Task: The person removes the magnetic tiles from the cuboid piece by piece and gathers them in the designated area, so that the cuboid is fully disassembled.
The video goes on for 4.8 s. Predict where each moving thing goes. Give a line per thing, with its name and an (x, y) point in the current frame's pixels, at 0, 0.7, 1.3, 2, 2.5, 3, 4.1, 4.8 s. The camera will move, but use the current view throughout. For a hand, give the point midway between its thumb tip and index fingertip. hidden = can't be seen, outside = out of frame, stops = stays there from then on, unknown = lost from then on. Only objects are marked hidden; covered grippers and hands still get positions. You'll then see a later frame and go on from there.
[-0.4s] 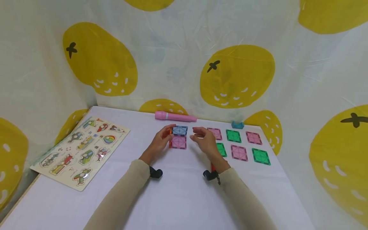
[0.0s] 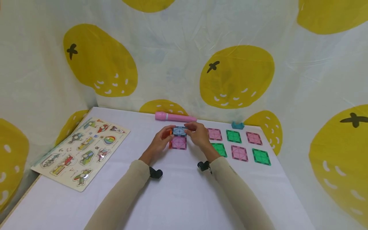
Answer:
light blue square magnetic tile: (179, 131) (183, 129) (195, 134) (221, 149) (237, 161) (243, 169) (243, 172) (243, 172)
left hand: (177, 131) (178, 131) (178, 131) (178, 131) (178, 131) (178, 131) (179, 131) (166, 134)
right hand: (188, 128) (194, 126) (207, 130) (234, 143) (247, 153) (253, 161) (244, 156) (211, 147)

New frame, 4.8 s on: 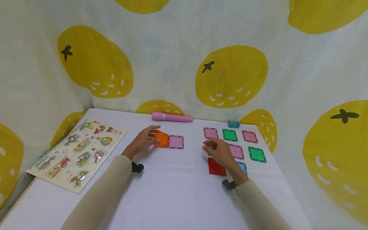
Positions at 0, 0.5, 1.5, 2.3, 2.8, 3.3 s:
orange square magnetic tile: (162, 139) (161, 141) (163, 144) (193, 171) (217, 186) (224, 192)
pink square magnetic tile: (176, 142) (176, 142) (181, 143) (230, 155) (254, 166) (266, 172)
left hand: (163, 134) (163, 139) (168, 146) (200, 173) (223, 186) (232, 193)
right hand: (207, 146) (189, 144) (184, 144) (234, 157) (257, 169) (270, 175)

